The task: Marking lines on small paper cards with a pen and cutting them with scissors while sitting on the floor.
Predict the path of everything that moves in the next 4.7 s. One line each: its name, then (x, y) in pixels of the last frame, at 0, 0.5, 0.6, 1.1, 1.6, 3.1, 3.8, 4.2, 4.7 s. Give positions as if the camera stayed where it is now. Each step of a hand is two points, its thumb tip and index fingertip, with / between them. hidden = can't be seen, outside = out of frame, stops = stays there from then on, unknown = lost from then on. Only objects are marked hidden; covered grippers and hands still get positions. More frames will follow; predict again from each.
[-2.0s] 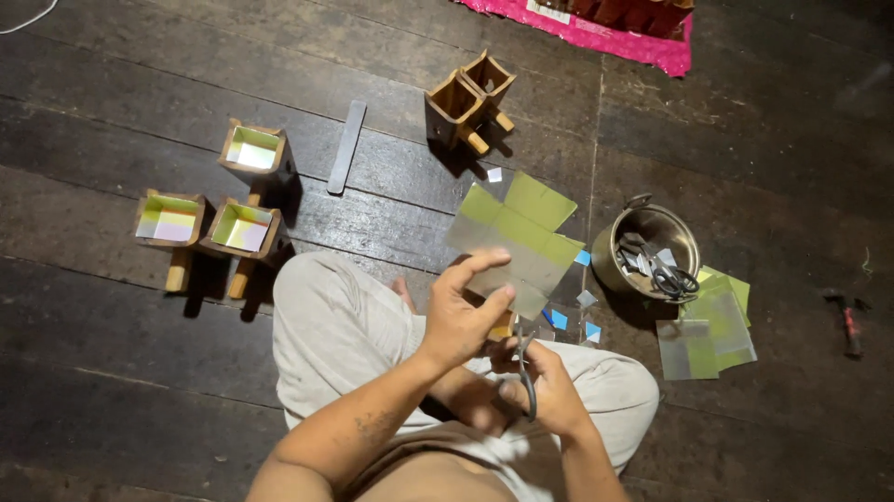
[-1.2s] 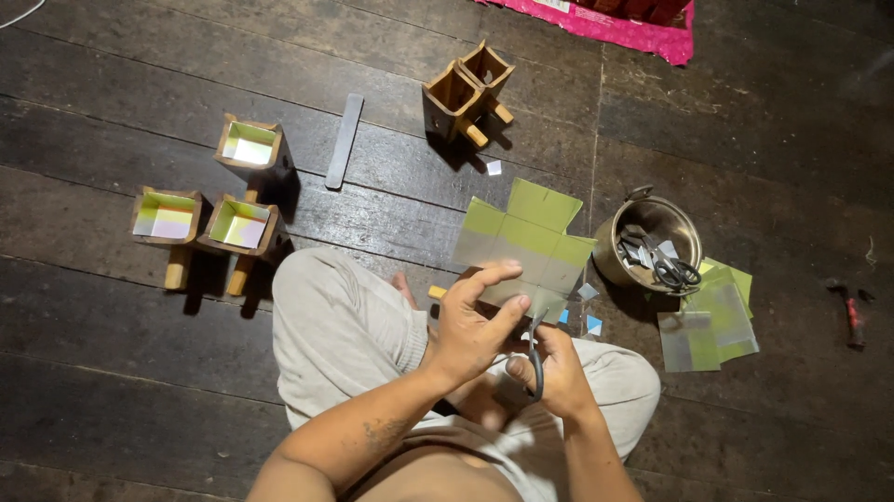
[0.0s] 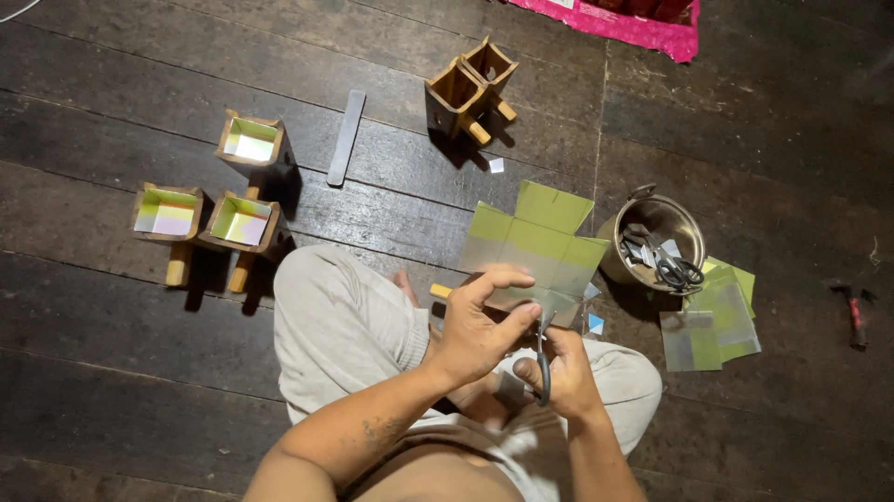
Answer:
green and lavender cross-shaped card: (535, 252) (538, 250) (539, 249) (532, 245) (538, 258) (450, 258) (484, 278) (482, 284) (494, 287)
black-handled scissors: (542, 356) (548, 345) (550, 341) (572, 335) (665, 301) (571, 298) (559, 317) (558, 291) (558, 291)
left hand: (532, 313)/(530, 283) (534, 311)/(533, 279) (534, 312)/(533, 279) (531, 309)/(525, 278) (528, 314)/(502, 253) (431, 277)/(413, 267) (463, 287)/(443, 267) (464, 290)/(441, 268) (470, 298)/(460, 267)
right hand: (519, 367)/(511, 341) (517, 366)/(519, 350) (514, 365)/(518, 351) (508, 362)/(513, 343) (547, 322)/(601, 303) (542, 320)/(567, 310) (551, 334)/(555, 333) (557, 330)/(563, 321) (500, 413)/(504, 390)

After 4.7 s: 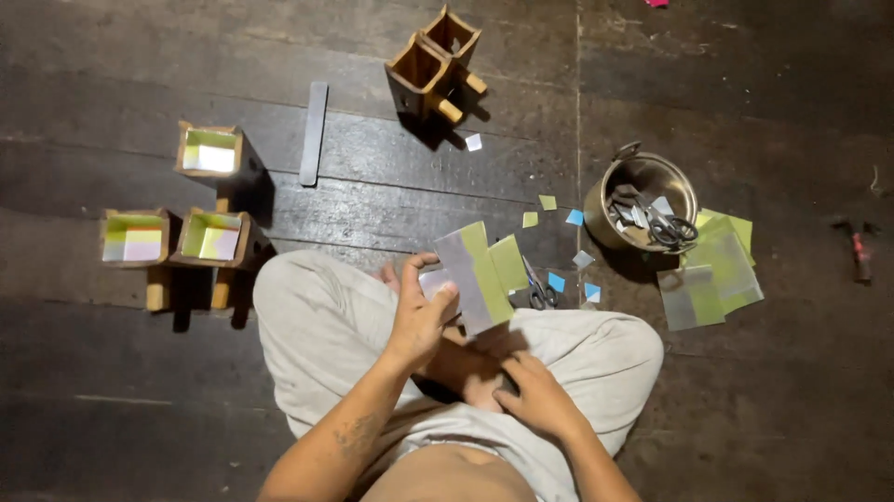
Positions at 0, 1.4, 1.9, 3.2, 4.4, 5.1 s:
green and lavender cross-shaped card: (475, 278) (522, 316) (521, 316) (525, 327) (516, 339) (515, 308)
left hand: (451, 292)/(437, 260) (510, 321)/(492, 272) (516, 323)/(503, 285) (518, 335)/(511, 295) (513, 337)/(514, 315) (507, 335)/(492, 272)
right hand: (500, 397)/(502, 372) (527, 328)/(558, 282) (524, 328)/(556, 294) (529, 338)/(551, 309) (520, 337)/(537, 318) (530, 318)/(549, 308)

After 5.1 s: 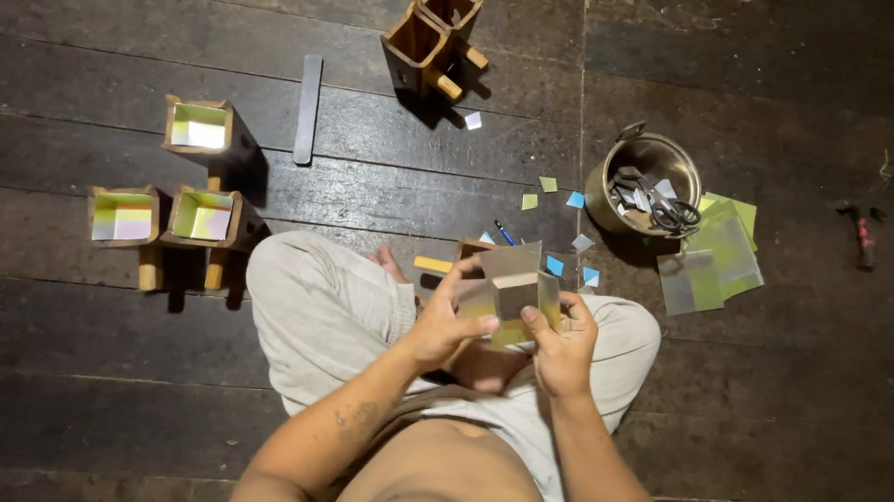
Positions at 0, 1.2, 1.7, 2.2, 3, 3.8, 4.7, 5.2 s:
green and lavender cross-shaped card: (508, 296) (518, 302) (521, 305) (515, 314) (516, 297) (499, 293) (503, 299) (499, 314)
left hand: (500, 324)/(486, 259) (519, 314)/(513, 281) (517, 313)/(514, 283) (518, 325)/(519, 288) (493, 308)/(456, 227) (491, 310)/(480, 255) (494, 304)/(489, 271) (495, 315)/(496, 281)
right hand: (524, 306)/(544, 297) (528, 311)/(553, 285) (531, 312)/(553, 287) (527, 313)/(541, 289) (548, 296)/(561, 304) (518, 305)/(536, 270) (516, 309)/(538, 279) (508, 314)/(531, 281)

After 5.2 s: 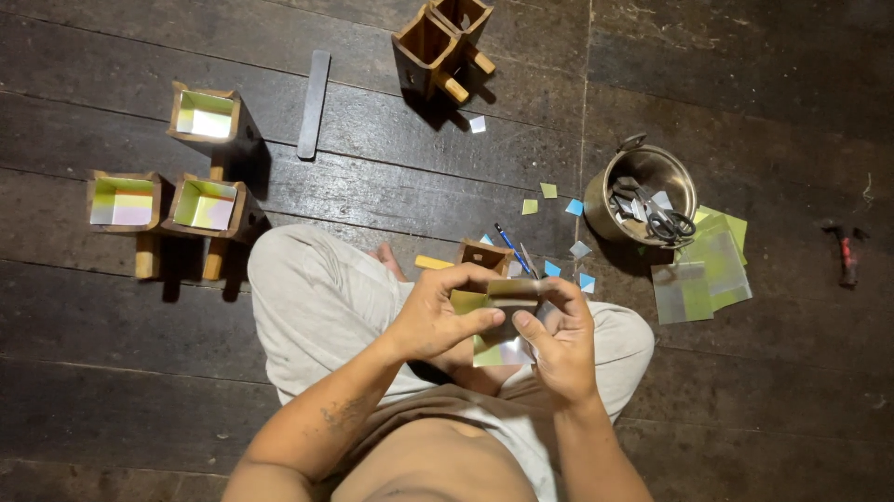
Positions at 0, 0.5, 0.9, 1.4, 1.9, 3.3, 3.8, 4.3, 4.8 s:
green and lavender cross-shaped card: (506, 317) (511, 318) (521, 295) (526, 293) (529, 292) (523, 312) (527, 313) (524, 334) (474, 306)
left hand: (503, 317)/(506, 284) (501, 309)/(508, 279) (508, 307)/(471, 229) (514, 307)/(516, 274) (514, 306)/(516, 269) (515, 308)/(519, 280) (513, 303)/(516, 295) (520, 365)/(544, 290) (425, 250)/(496, 259)
right hand: (513, 317)/(536, 285) (517, 316)/(540, 302) (547, 296)/(567, 308) (528, 301)/(558, 270) (527, 304)/(557, 276) (531, 310)/(550, 292) (527, 313)/(540, 297) (586, 297)/(519, 261) (479, 366)/(489, 348)

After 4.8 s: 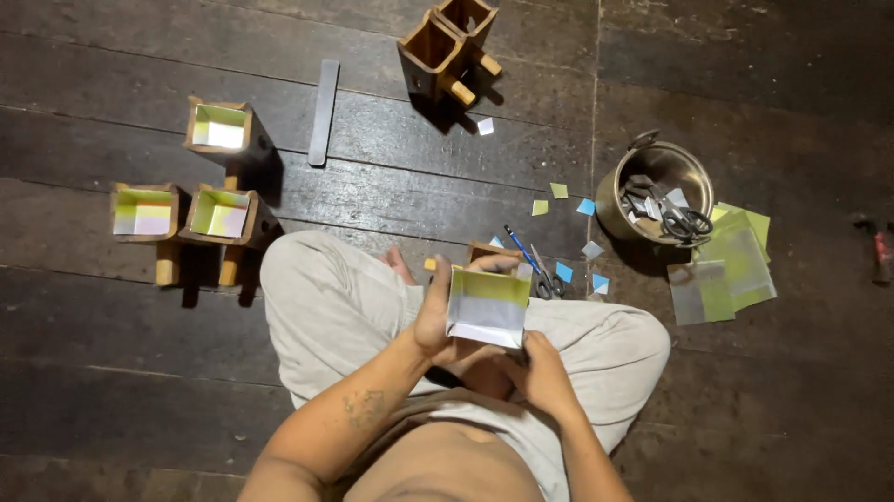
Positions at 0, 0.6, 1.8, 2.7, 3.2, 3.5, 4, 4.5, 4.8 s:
green and lavender cross-shaped card: (487, 305) (506, 342) (493, 281) (506, 286) (502, 276) (499, 276) (497, 280) hidden hidden
left hand: (436, 250)/(511, 257) (489, 288)/(528, 299) (487, 262)/(483, 254) (522, 267)/(525, 260) (511, 252)/(518, 252) (505, 247)/(518, 250) (509, 260)/(516, 255) (539, 298)/(540, 252) (533, 303)/(533, 252)
right hand: (499, 364)/(510, 346) (522, 313)/(521, 312) (544, 339)/(555, 320) (541, 338)/(547, 326) (538, 339)/(545, 328) (537, 338)/(543, 327) (540, 339)/(546, 326) (541, 337)/(544, 323) (535, 333)/(540, 320)

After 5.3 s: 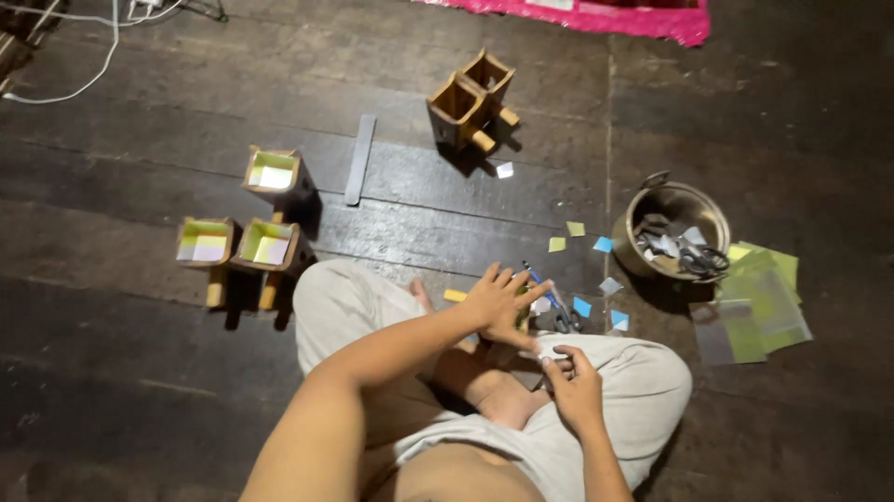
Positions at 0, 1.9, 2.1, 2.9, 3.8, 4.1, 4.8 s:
wooden box with a peg: hidden hidden (180, 199) (218, 183) stops
wooden box with a peg: (458, 112) (458, 112) (458, 112) (458, 112) (476, 188) (506, 268) (495, 267)
green and lavender rectangular card: (728, 332) (728, 332) (728, 332) (728, 332) (732, 344) (709, 328) (503, 304)
right hand: (548, 366)/(553, 353) (530, 359)/(534, 348) (536, 355)/(541, 344) (650, 336)/(671, 327) (771, 361)/(784, 363) (707, 359)/(734, 356) (469, 356)/(477, 339)

